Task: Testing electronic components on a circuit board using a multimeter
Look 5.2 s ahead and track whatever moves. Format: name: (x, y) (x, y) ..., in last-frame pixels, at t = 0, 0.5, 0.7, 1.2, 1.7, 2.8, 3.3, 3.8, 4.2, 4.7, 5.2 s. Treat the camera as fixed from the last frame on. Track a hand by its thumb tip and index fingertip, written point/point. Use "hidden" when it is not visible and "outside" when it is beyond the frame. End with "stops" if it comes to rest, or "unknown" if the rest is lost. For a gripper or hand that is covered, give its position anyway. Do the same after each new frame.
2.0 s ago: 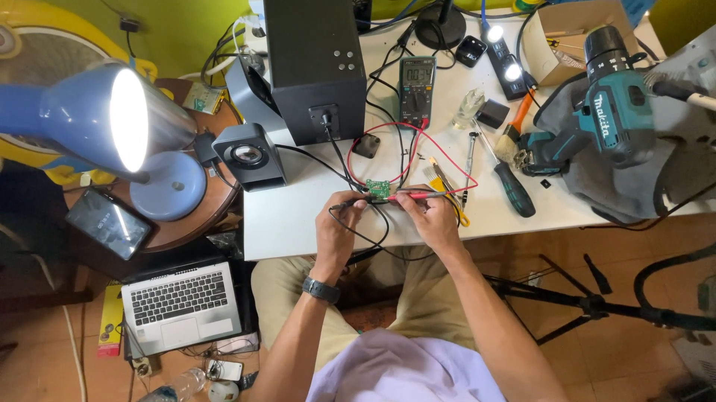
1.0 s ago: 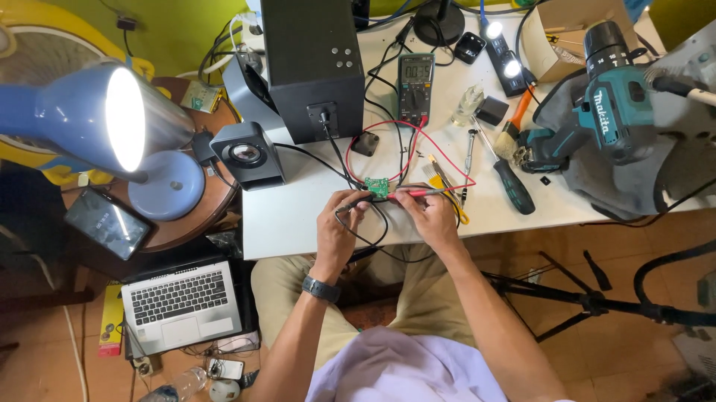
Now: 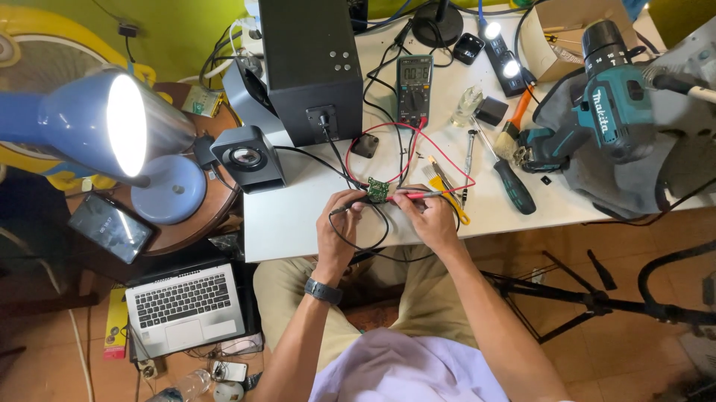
left hand: (357, 199)/(367, 192) (359, 201)/(368, 193) (358, 199)/(367, 194) (357, 198)/(366, 194) (342, 195)/(356, 190) (364, 200)/(367, 192) stops

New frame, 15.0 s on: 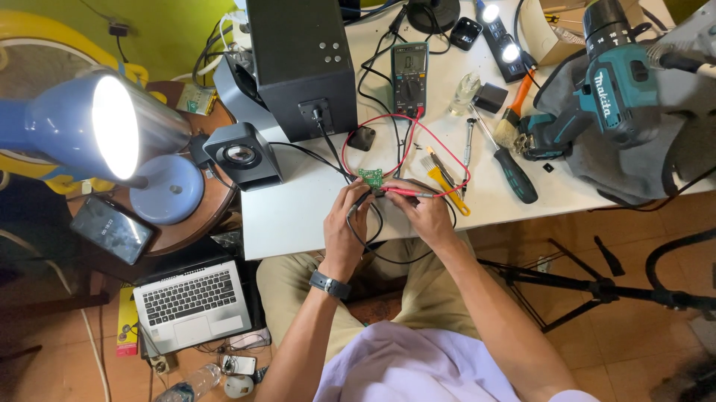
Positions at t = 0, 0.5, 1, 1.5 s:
black multimeter probe: (359, 202) (342, 198) stops
left hand: (373, 196)/(371, 190) (358, 192)/(360, 186) stops

